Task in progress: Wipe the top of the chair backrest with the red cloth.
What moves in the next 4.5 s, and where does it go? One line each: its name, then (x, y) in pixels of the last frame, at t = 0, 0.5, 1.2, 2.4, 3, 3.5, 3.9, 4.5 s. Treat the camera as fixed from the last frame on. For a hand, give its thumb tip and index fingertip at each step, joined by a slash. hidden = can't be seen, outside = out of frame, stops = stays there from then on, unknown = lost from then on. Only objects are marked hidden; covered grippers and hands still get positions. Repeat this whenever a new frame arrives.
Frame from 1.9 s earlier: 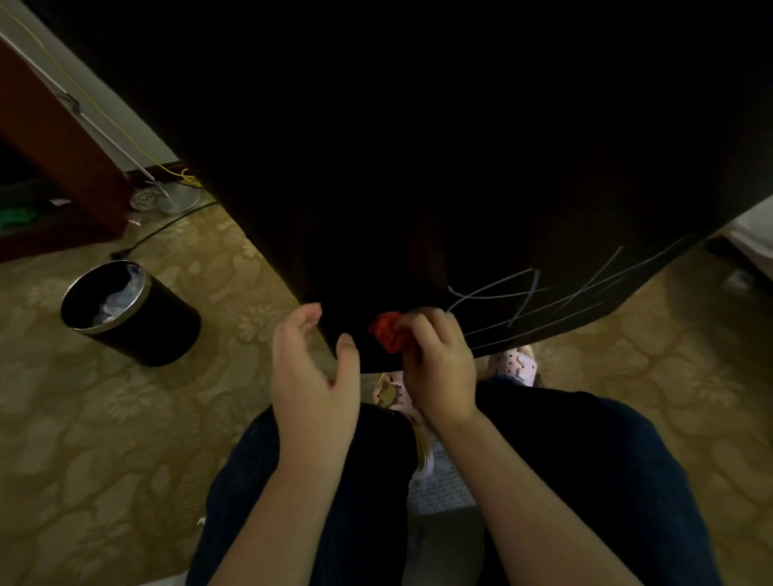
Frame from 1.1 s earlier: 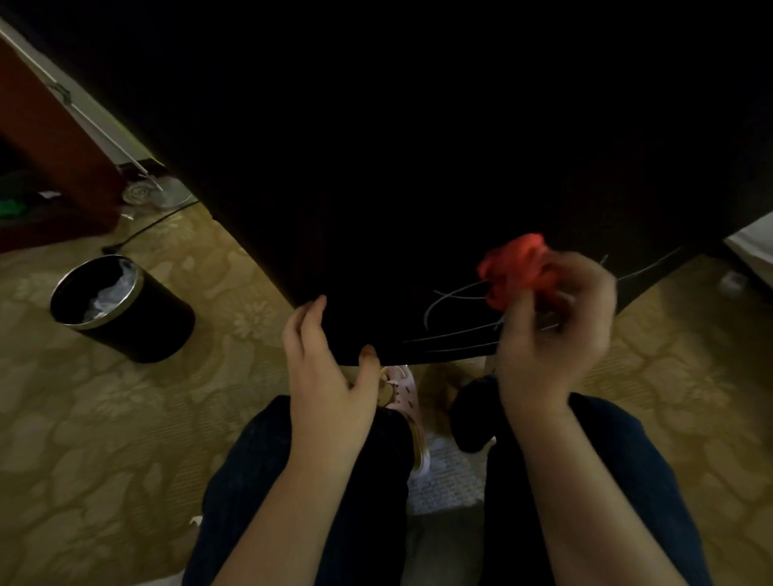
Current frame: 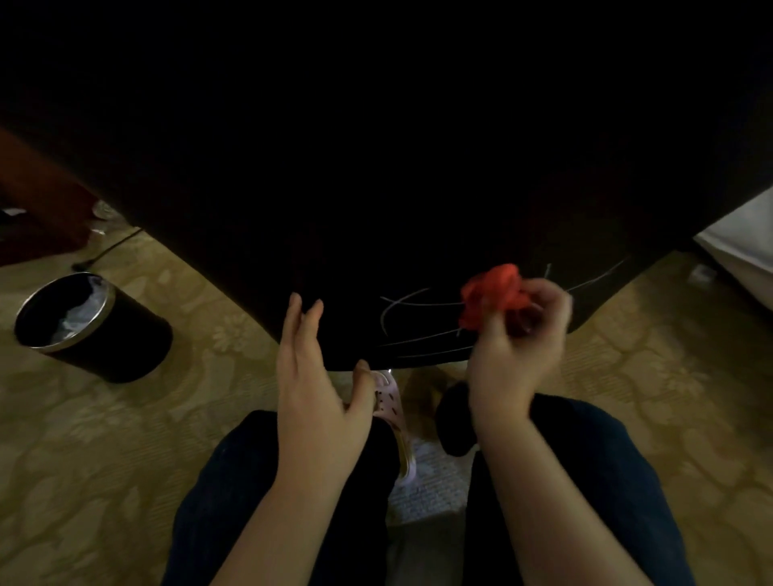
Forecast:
red cloth: (494, 297) (453, 302) (554, 284) (495, 291) (443, 311) (585, 302) (657, 305) (588, 306)
black swivel chair: (399, 175) (402, 173) (409, 180) (436, 161) (433, 173) (434, 175) (442, 163) (430, 170)
left hand: (364, 362)/(320, 297) (357, 361)/(308, 294) (379, 363)/(328, 294) (420, 368)/(390, 299) (421, 368)/(388, 299) (424, 367)/(396, 299) stops
right hand: (493, 307)/(517, 287) (453, 313)/(470, 290) (557, 284)/(582, 274) (501, 306)/(518, 276) (457, 328)/(453, 305) (581, 307)/(598, 287) (658, 307)/(693, 293) (593, 311)/(614, 291)

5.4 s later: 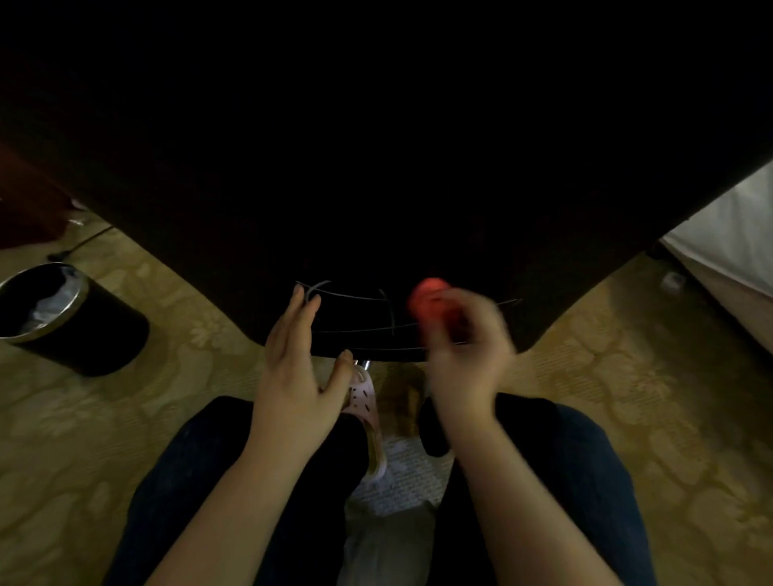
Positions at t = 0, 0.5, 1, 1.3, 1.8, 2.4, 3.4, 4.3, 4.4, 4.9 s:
red cloth: (431, 302) (524, 293) (526, 291) (424, 304) (421, 306) (418, 304) (483, 282) (388, 304) (466, 281) (347, 320)
black swivel chair: (380, 175) (364, 181) (368, 181) (376, 185) (370, 174) (369, 169) (375, 170) (393, 171) (396, 174) (407, 172)
left hand: (349, 353)/(318, 291) (281, 331)/(243, 284) (246, 314)/(205, 276) (204, 291)/(149, 263) (216, 294)/(162, 258) (202, 301)/(169, 261) (242, 310)/(229, 305) (239, 326)/(241, 305) (241, 332)/(244, 305) (249, 344)/(252, 308)
right hand: (429, 320)/(438, 292) (518, 309)/(545, 291) (527, 298)/(552, 288) (427, 319)/(433, 298) (423, 318)/(429, 296) (415, 313)/(425, 291) (481, 294)/(503, 277) (394, 316)/(398, 291) (473, 292)/(491, 275) (365, 333)/(355, 312)

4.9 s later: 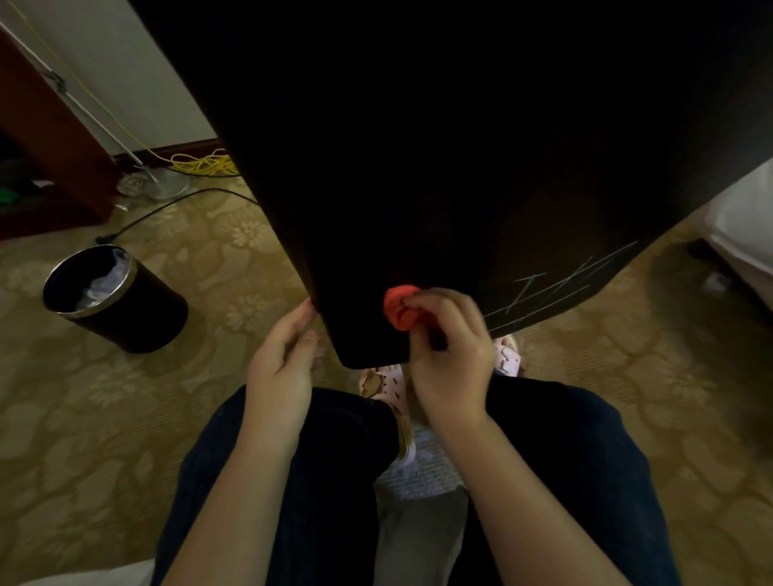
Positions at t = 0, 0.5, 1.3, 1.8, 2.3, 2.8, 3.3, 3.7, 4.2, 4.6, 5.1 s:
red cloth: (403, 307) (405, 314) (373, 276) (341, 270) (288, 278) (346, 281) (365, 311) (390, 332) (396, 326) (502, 272) (466, 297)
black swivel chair: (471, 163) (478, 154) (478, 158) (473, 159) (475, 157) (472, 160) (460, 160) (447, 159) (444, 160) (433, 156) (425, 160)
left hand: (311, 326)/(316, 292) (300, 326)/(316, 297) (306, 317)/(322, 297) (301, 319)/(316, 299) (271, 311)/(302, 300) (285, 306)/(313, 299) (335, 327)/(319, 291) (348, 333)/(309, 281) (339, 333)/(295, 283) (344, 342)/(331, 307) (346, 335)/(302, 289)
right hand: (419, 320)/(412, 299) (428, 314)/(409, 301) (401, 271)/(383, 263) (367, 258)/(350, 248) (311, 268)/(300, 254) (375, 267)/(358, 258) (393, 302)/(370, 300) (408, 335)/(387, 323) (411, 330)/(394, 315) (504, 278)/(532, 261) (471, 313)/(482, 285)

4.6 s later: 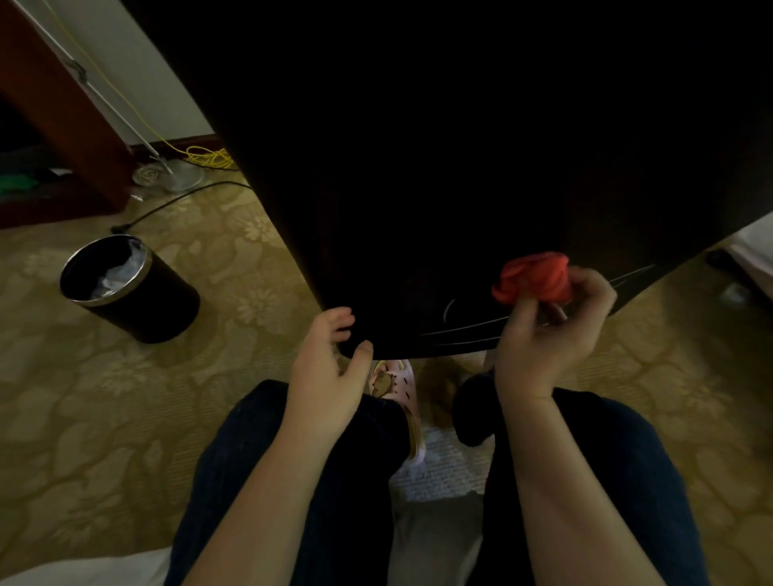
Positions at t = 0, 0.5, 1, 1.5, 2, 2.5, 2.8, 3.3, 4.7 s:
red cloth: (533, 278) (490, 301) (443, 303) (466, 290) (518, 286) (639, 289) (504, 304) (471, 315) (653, 308)
black swivel chair: (465, 157) (456, 161) (455, 171) (458, 170) (463, 164) (461, 167) (470, 163) (468, 182) (479, 176)
left hand: (366, 342)/(354, 307) (368, 336)/(325, 288) (375, 340)/(330, 283) (381, 343)/(341, 283) (402, 348)/(361, 284) (409, 352)/(377, 284) (410, 351)/(379, 283) (434, 355)/(415, 292) (435, 361)/(420, 302)
right hand: (533, 284)/(565, 269) (494, 318)/(507, 290) (453, 320)/(453, 296) (468, 308)/(477, 286) (514, 299)/(536, 283) (625, 287)/(663, 284) (489, 312)/(515, 294) (466, 332)/(475, 307) (640, 311)/(666, 298)

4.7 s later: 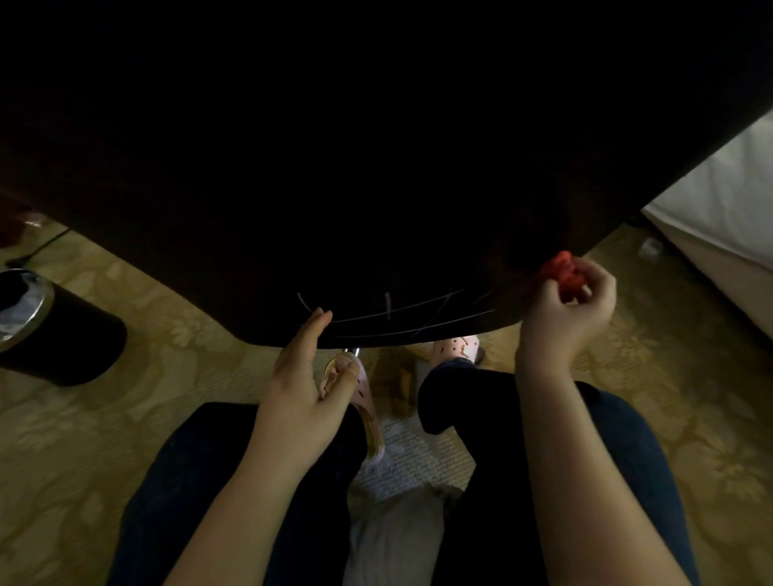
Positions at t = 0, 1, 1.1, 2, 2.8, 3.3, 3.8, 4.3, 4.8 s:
red cloth: (560, 275) (515, 282) (536, 273) (555, 274) (517, 294) (503, 306) (523, 288) (523, 272) (498, 300)
black swivel chair: (368, 163) (382, 163) (380, 166) (376, 164) (376, 165) (377, 165) (375, 166) (373, 175) (378, 176)
left hand: (353, 364)/(330, 304) (339, 330)/(313, 284) (335, 329)/(301, 284) (340, 336)/(297, 288) (344, 340)/(299, 287) (346, 347)/(300, 294) (349, 354)/(308, 297) (352, 353)/(315, 299) (356, 358)/(323, 303)
right hand: (550, 281)/(570, 265) (518, 281)/(533, 264) (541, 273)/(556, 255) (559, 275)/(577, 263) (520, 290)/(533, 277) (508, 306)/(519, 301) (524, 288)/(541, 278) (531, 265)/(547, 259) (495, 295)/(510, 283)

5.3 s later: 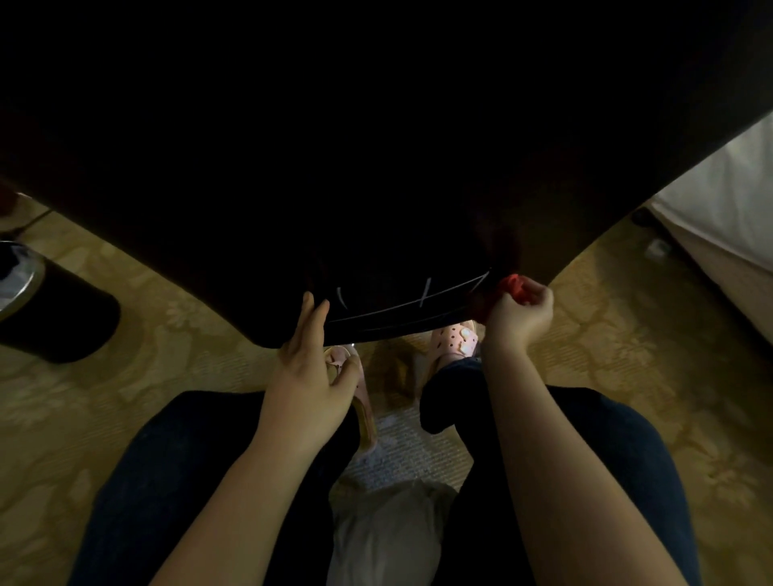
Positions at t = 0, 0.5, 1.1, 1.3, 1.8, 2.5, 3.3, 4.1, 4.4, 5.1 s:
red cloth: (512, 289) (453, 297) (385, 308) (457, 291) (388, 304) (422, 292) (480, 278) (361, 322) (439, 292) (441, 253)
black swivel chair: (377, 157) (371, 154) (362, 153) (346, 154) (345, 152) (342, 154) (396, 158) stops
left hand: (357, 355)/(322, 291) (341, 351)/(311, 291) (269, 323)/(224, 283) (253, 320)/(200, 282) (228, 301)/(170, 267) (205, 303)/(169, 266) (227, 318)/(243, 300) (229, 325)/(246, 310) stops
right hand: (507, 295)/(521, 280) (444, 300)/(460, 289) (379, 314)/(389, 302) (453, 289)/(469, 279) (380, 309)/(393, 295) (418, 294)/(435, 281) (482, 282)/(500, 266) (354, 324)/(363, 313) (439, 288)/(454, 278) (439, 266)/(451, 253)

